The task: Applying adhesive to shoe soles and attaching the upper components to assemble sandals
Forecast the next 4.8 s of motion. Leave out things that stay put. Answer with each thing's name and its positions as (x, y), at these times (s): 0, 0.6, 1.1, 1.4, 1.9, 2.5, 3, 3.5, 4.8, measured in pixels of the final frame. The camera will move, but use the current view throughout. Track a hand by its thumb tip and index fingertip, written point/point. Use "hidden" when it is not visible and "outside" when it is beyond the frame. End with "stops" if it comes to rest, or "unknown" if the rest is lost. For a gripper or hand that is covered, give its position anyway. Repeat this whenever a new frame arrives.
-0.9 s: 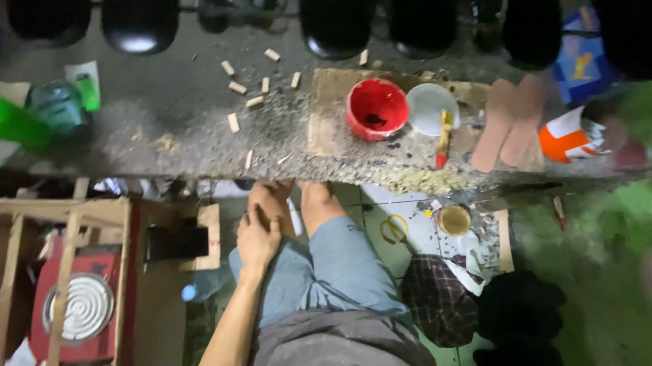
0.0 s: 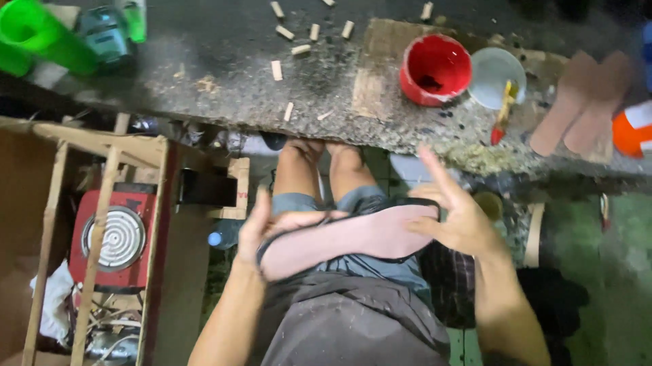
black strappy sandal with pink sole: (348, 238) (349, 180) (336, 169) (328, 176) (318, 206) (327, 227) (335, 232) (331, 230) (333, 219)
left hand: (277, 196)/(333, 209) (330, 163)/(345, 142) (305, 153)/(321, 127) (293, 152)/(312, 136) (283, 187)/(309, 158) (305, 214)/(332, 185) (316, 224)/(340, 192) (320, 226)/(337, 197) (296, 196)/(333, 174)
right hand: (401, 215)/(423, 145) (333, 192)/(366, 147) (343, 210)/(379, 155) (443, 63)/(449, 43) (416, 161)/(397, 138) (365, 201)/(354, 172) (359, 215)/(353, 188) (356, 223)/(348, 198) (367, 216)/(346, 188)

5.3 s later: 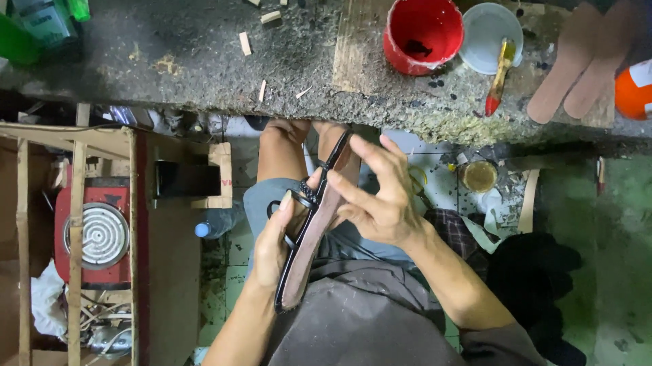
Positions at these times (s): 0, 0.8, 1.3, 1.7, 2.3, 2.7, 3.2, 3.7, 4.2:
black strappy sandal with pink sole: (315, 219) (315, 218) (317, 217) (311, 212) (308, 218) (298, 214) (291, 204) (314, 203) (312, 209)
left hand: (286, 198)/(320, 166) (292, 201)/(322, 173) (288, 198)/(322, 171) (294, 216)/(319, 209) (285, 196)/(316, 173) (265, 182)/(304, 165) (237, 183)/(278, 154) (274, 182)/(318, 158) (280, 184)/(320, 167)
right hand: (341, 212)/(328, 179) (350, 217)/(327, 192) (347, 217)/(330, 194) (337, 218)/(325, 190) (337, 217)/(324, 186) (329, 199)/(319, 165) (439, 34)/(450, 24) (335, 213)/(316, 177) (327, 222)/(314, 188)

